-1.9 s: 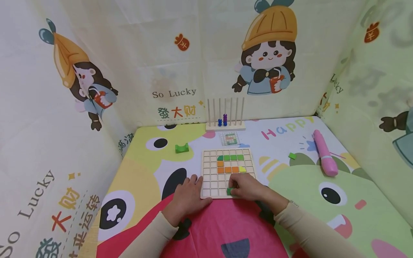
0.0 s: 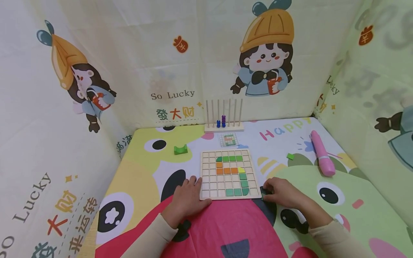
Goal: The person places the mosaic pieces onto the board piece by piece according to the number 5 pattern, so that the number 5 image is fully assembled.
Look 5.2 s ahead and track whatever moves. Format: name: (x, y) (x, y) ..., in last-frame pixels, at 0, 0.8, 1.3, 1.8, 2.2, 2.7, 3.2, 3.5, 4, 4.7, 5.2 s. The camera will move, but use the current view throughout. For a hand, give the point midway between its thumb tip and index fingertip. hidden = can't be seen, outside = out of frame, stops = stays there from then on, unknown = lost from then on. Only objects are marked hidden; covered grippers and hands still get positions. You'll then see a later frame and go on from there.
dark green rounded mosaic tile: (265, 190) (265, 191) (265, 191) (262, 185) (250, 183) (234, 184) (221, 188) (220, 189) (221, 192) stops
right hand: (264, 197) (265, 198) (265, 198) (262, 187) (250, 186) (233, 185) (221, 190) (220, 191) (220, 194) (225, 187) (247, 172)

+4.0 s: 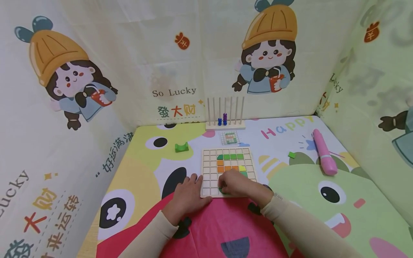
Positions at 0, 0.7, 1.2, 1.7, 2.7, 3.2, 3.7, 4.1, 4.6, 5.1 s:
light green mosaic tile: (292, 155) (292, 155) (292, 155) (292, 155) (291, 155) (288, 156) (273, 154) (255, 158) (234, 170) (222, 180)
right hand: (221, 193) (225, 186) (248, 170) (280, 158) (296, 157) (291, 158) (274, 156) (256, 160) (235, 172) (223, 182)

